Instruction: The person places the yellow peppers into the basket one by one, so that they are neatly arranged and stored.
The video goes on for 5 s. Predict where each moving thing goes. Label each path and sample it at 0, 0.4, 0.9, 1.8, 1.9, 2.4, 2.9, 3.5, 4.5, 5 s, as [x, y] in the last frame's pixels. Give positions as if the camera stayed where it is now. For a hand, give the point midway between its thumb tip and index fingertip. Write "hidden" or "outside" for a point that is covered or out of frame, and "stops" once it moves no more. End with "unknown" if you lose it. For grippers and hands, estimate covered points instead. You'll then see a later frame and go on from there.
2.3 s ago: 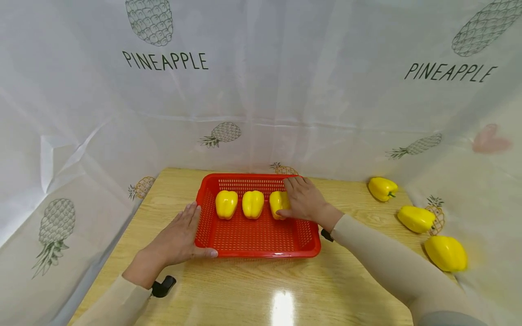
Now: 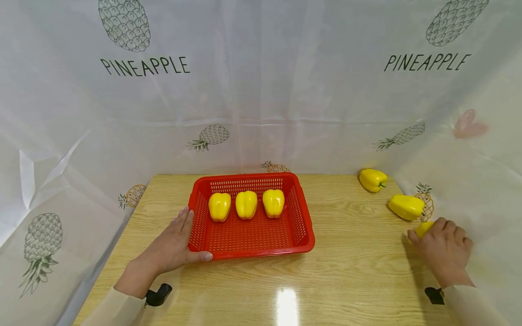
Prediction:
yellow bell pepper: [431, 233] [431, 233] [429, 233] [385, 222] [380, 221] [357, 219] [342, 219] [339, 220] [339, 226] [339, 226]
right hand: [433, 237] [437, 240] [436, 237] [390, 226] [384, 224] [361, 221] [344, 220] [341, 221] [344, 230] [343, 229]

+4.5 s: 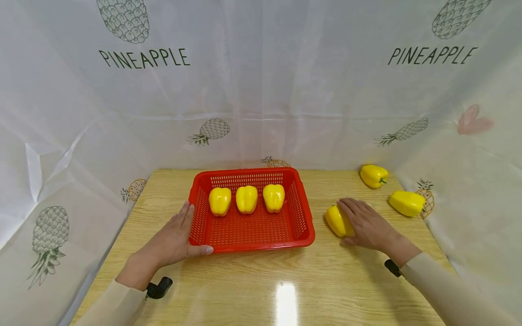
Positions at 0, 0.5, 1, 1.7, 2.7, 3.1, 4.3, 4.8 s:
yellow bell pepper: [339, 221] [339, 221] [339, 217] [339, 211] [277, 188] [231, 207] [214, 227] [214, 229]
right hand: [344, 225] [343, 224] [345, 221] [344, 213] [279, 190] [233, 213] [215, 232] [212, 231]

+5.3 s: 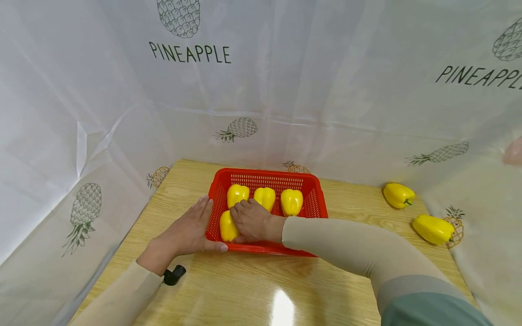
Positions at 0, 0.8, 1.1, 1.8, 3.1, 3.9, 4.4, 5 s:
yellow bell pepper: [433, 229] [433, 229] [433, 229] [433, 229] [429, 222] [421, 224] stops
right hand: [232, 229] [235, 226] [243, 219] [287, 193] [432, 225] [424, 227] [419, 228] [430, 227]

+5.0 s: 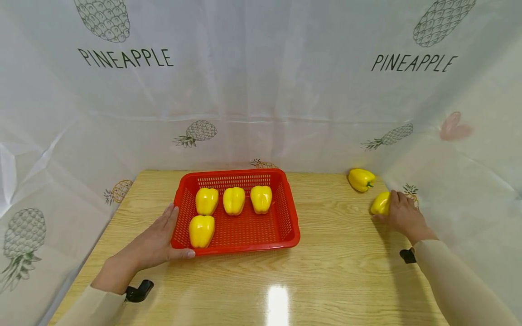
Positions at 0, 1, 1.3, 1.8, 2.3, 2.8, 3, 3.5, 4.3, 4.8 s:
yellow bell pepper: [382, 205] [374, 204] [367, 205] [350, 203] [334, 195] [317, 186] [301, 186] [250, 203] [230, 223] [230, 226]
right hand: [389, 206] [380, 207] [373, 208] [357, 208] [340, 198] [322, 189] [305, 187] [255, 207] [233, 229] [234, 233]

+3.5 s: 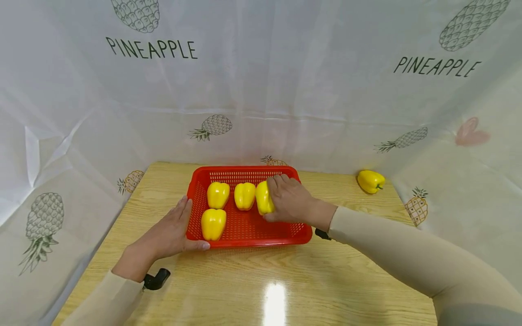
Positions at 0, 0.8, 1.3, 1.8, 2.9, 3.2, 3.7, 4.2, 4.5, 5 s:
yellow bell pepper: [265, 198] [244, 218] [243, 221] [244, 223] stops
right hand: [269, 203] [246, 223] [245, 228] [245, 227] [245, 224] [249, 218] [264, 202] [313, 177] [344, 173] [371, 176]

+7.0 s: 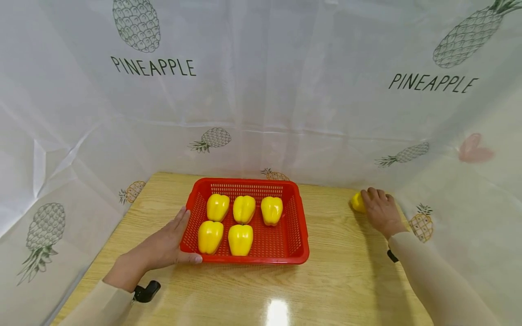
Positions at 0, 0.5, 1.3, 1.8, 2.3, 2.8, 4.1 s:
yellow bell pepper: [361, 202] [355, 210] [353, 214] [352, 214] [352, 213] [351, 212] [329, 198]
right hand: [371, 202] [363, 210] [356, 212] [356, 213] [357, 213] [357, 216] [335, 199]

